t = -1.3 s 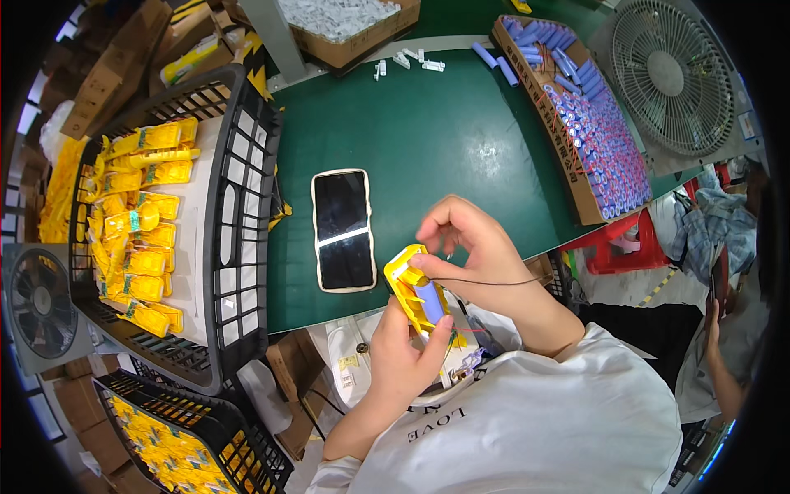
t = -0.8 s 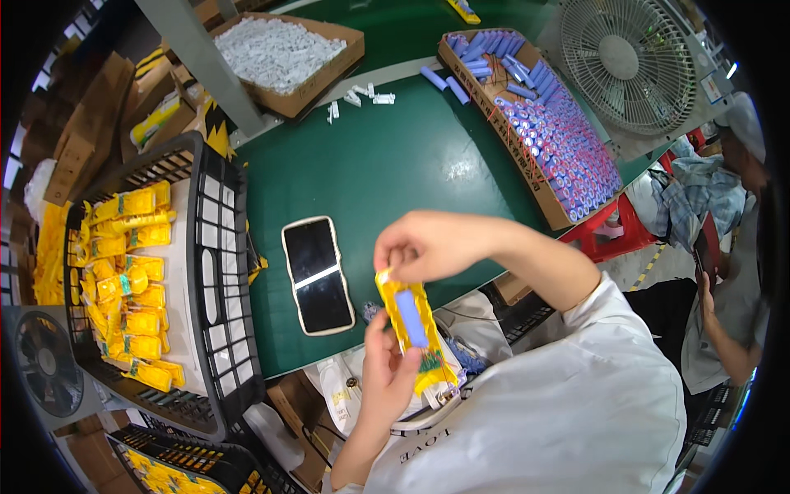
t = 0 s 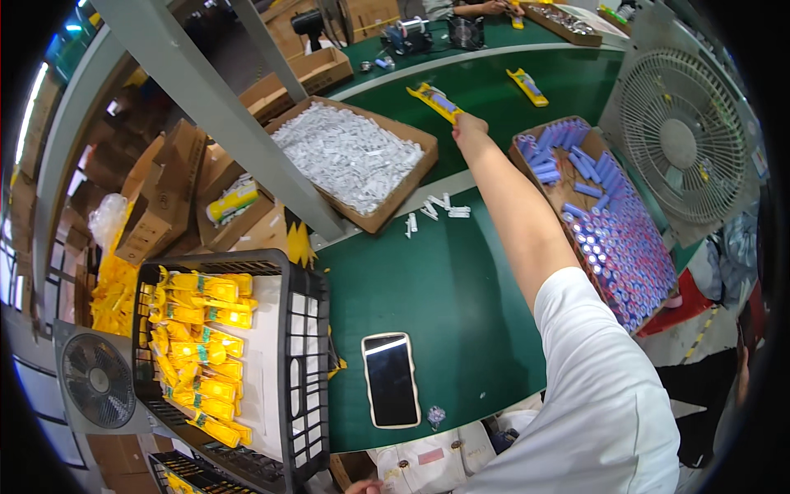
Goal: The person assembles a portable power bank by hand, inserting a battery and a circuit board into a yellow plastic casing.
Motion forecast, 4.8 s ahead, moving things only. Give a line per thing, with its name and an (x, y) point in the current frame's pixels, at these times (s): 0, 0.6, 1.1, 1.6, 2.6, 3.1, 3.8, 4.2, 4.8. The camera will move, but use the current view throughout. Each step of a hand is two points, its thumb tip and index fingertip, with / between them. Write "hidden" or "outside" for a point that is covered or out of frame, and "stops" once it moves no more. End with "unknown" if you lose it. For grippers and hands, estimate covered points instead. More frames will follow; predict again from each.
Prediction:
yellow plastic casing with purple battery: (437, 103) (440, 116) (456, 107) stops
yellow plastic casing: hidden hidden hidden hidden (194, 411) (431, 480) (419, 451) hidden hidden
left hand: (371, 488)/(372, 485) (376, 480)/(377, 476) (320, 474)/(321, 472) (236, 265)/(239, 292) outside outside/(415, 463) (393, 481)/(374, 439) (396, 483)/(376, 440) (430, 465)/(403, 424)
right hand: (454, 114)/(456, 116) (463, 125)/(461, 131) (426, 149)/(424, 142) (501, 407)/(497, 402) (456, 450)/(451, 444) outside/(422, 467) (408, 465)/(412, 458) (408, 477)/(406, 463) (421, 476)/(422, 456)

